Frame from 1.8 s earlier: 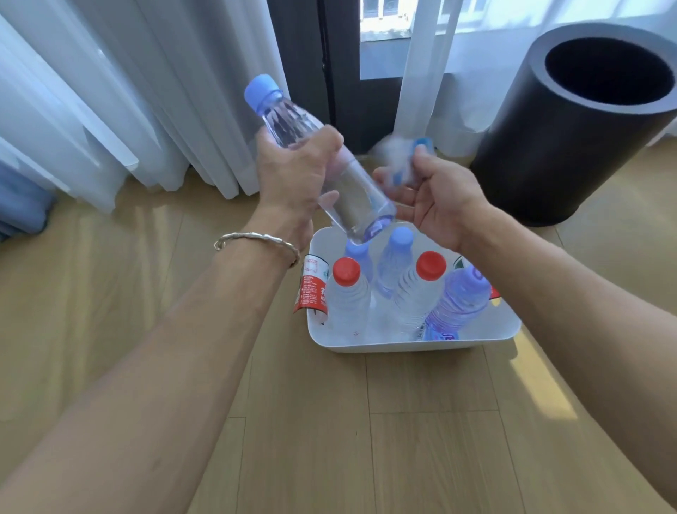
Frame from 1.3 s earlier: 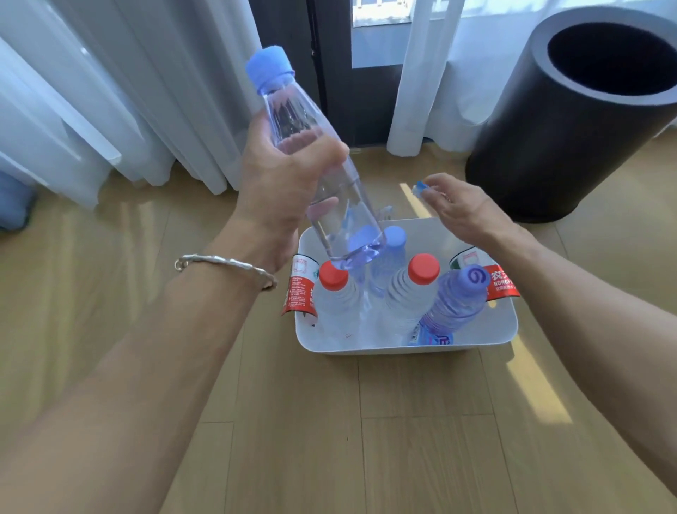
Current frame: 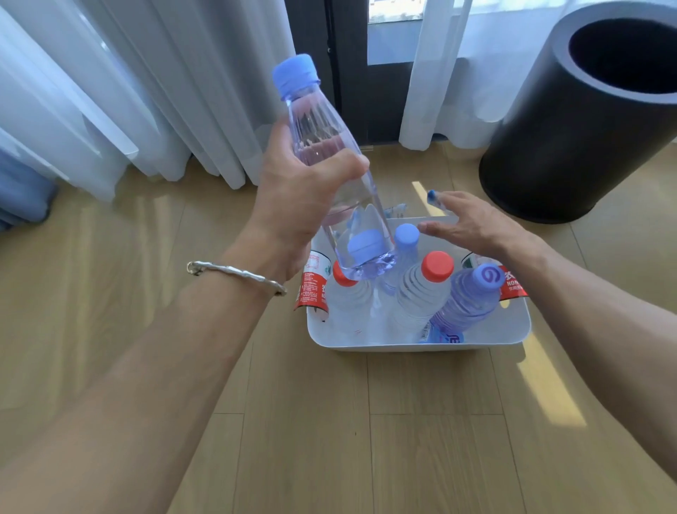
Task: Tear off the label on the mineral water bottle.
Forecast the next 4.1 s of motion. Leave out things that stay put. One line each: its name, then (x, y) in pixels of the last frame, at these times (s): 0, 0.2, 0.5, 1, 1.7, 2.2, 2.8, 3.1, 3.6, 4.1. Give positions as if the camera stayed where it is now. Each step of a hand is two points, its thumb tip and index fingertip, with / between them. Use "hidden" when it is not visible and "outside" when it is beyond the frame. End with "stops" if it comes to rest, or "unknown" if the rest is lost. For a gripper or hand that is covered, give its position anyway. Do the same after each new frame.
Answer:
clear bottle with light blue cap: (337, 175) (346, 180) (337, 186) (340, 184) (343, 191) (377, 187) (411, 166) (420, 165) (412, 171) (411, 172)
clear and blue plastic label: (434, 198) (438, 204) (433, 200) (448, 210) (449, 209) (453, 209) (458, 210) (454, 209) (445, 214) (454, 207)
left hand: (363, 163)/(333, 119) (373, 170)/(343, 124) (362, 176)/(338, 133) (365, 175)/(338, 124) (366, 180)/(340, 132) (406, 179)/(376, 134) (445, 162)/(413, 100) (455, 159)/(425, 96) (445, 165)/(413, 118) (445, 167)/(414, 112)
right hand: (417, 222)/(431, 192) (425, 226)/(433, 200) (431, 233)/(431, 210) (460, 235)/(452, 209) (455, 203)/(459, 225) (461, 207)/(455, 223) (457, 214)/(457, 220) (448, 224)/(451, 215) (436, 223)/(431, 209) (458, 214)/(449, 212)

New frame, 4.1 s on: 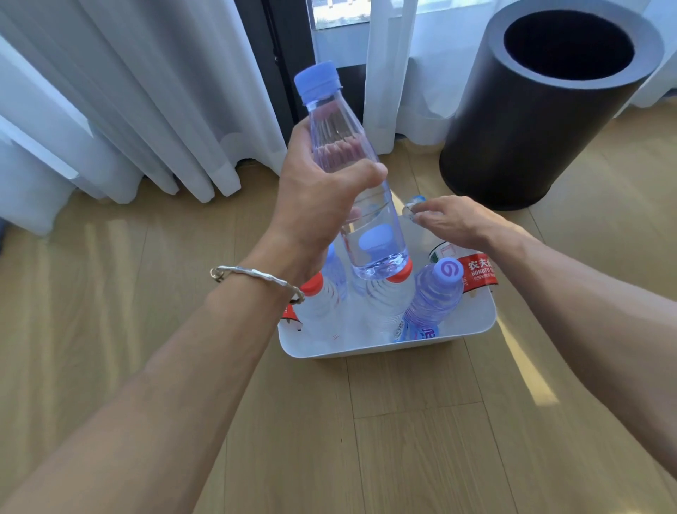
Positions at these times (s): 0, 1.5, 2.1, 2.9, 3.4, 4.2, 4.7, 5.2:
clear bottle with light blue cap: (354, 178) (333, 183) (327, 188) (324, 189) (323, 192) (348, 171) (464, 172) (424, 244)
clear and blue plastic label: (414, 205) (404, 220) (410, 219) (406, 225) (412, 220) hidden hidden hidden
left hand: (384, 170)/(351, 118) (368, 176)/(336, 132) (363, 178)/(330, 138) (359, 179)/(331, 139) (358, 181)/(333, 144) (380, 166)/(345, 107) (465, 164)/(427, 104) (374, 226)/(349, 192)
right hand: (418, 212)/(410, 209) (399, 221)/(399, 208) (404, 221)/(397, 209) (403, 206)/(406, 216) (414, 222)/(409, 214) (400, 191)/(403, 189) (390, 122)/(388, 128) (393, 228)/(412, 218)

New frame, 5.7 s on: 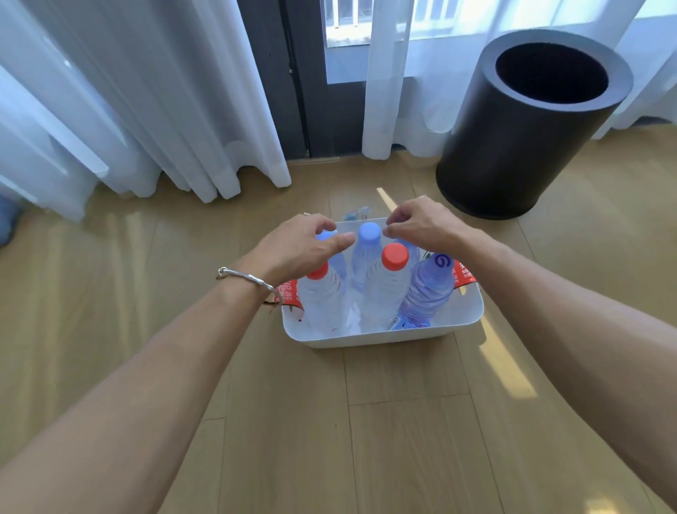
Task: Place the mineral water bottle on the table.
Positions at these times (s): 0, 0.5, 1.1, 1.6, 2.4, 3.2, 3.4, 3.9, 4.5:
ribbed clear bottle with red cap: (322, 298) (321, 295) (321, 292) (290, 215) (325, 282) (306, 253) (289, 222) outside hidden
ribbed clear bottle with red cap: (385, 286) (384, 287) (385, 285) (384, 194) (376, 227) (363, 227) (368, 215) outside hidden
left hand: (355, 230)/(337, 226) (341, 303)/(332, 276) (333, 307)/(330, 283) (282, 118)/(300, 131) (296, 182)/(346, 196) (329, 168)/(304, 188) (310, 147)/(276, 151) outside unknown
right hand: (383, 227)/(385, 229) (372, 266)/(383, 254) (382, 286)/(392, 264) (405, 73)/(381, 103) (368, 121)/(355, 159) (329, 175)/(352, 176) (327, 169)/(350, 158) outside unknown

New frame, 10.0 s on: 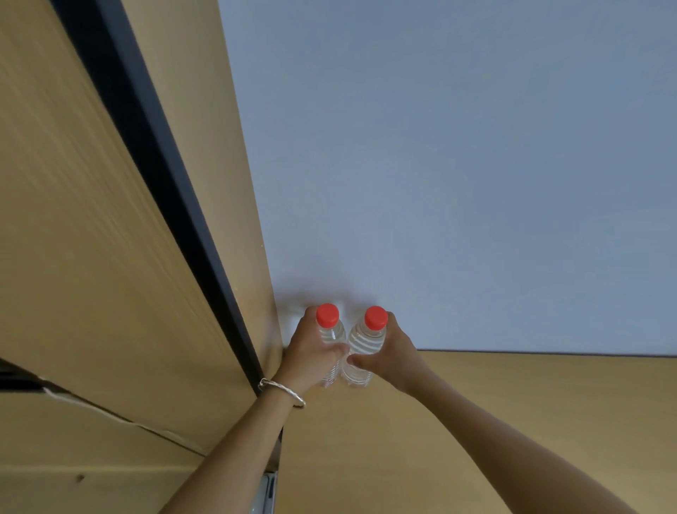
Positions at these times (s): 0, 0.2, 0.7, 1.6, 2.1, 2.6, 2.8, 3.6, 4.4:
ribbed clear bottle with red cap: (330, 346) (330, 347) (341, 365) hidden hidden hidden hidden hidden hidden
left hand: (345, 343)/(332, 316) (347, 345)/(327, 304) (334, 309)/(328, 283) unknown
right hand: (349, 360)/(367, 321) (349, 362)/(369, 322) (401, 370)/(408, 331) unknown

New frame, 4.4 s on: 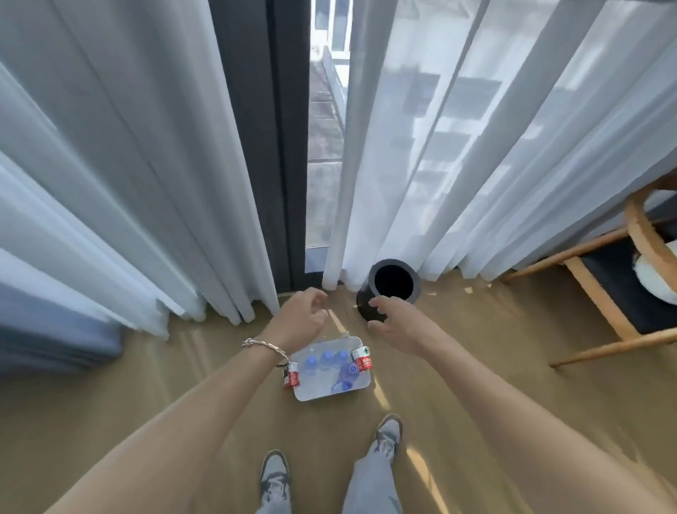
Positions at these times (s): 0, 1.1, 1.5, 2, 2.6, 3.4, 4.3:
clear bottle with light blue cap: (343, 358) (343, 358) (343, 358) (339, 356) (341, 351) (360, 200) outside
ribbed purple-tinted bottle with logo cap: (349, 375) (349, 375) (349, 375) (348, 372) (343, 376) (310, 215) hidden
left hand: (325, 308)/(326, 292) (333, 363)/(329, 355) (349, 371)/(341, 364) (353, 368)/(351, 368) (345, 370)/(346, 363) (323, 180)/(324, 179) unknown
right hand: (372, 320)/(370, 299) (353, 351)/(353, 350) (336, 354)/(338, 348) (338, 356)/(339, 352) (339, 352)/(339, 349) (355, 180)/(350, 179) unknown

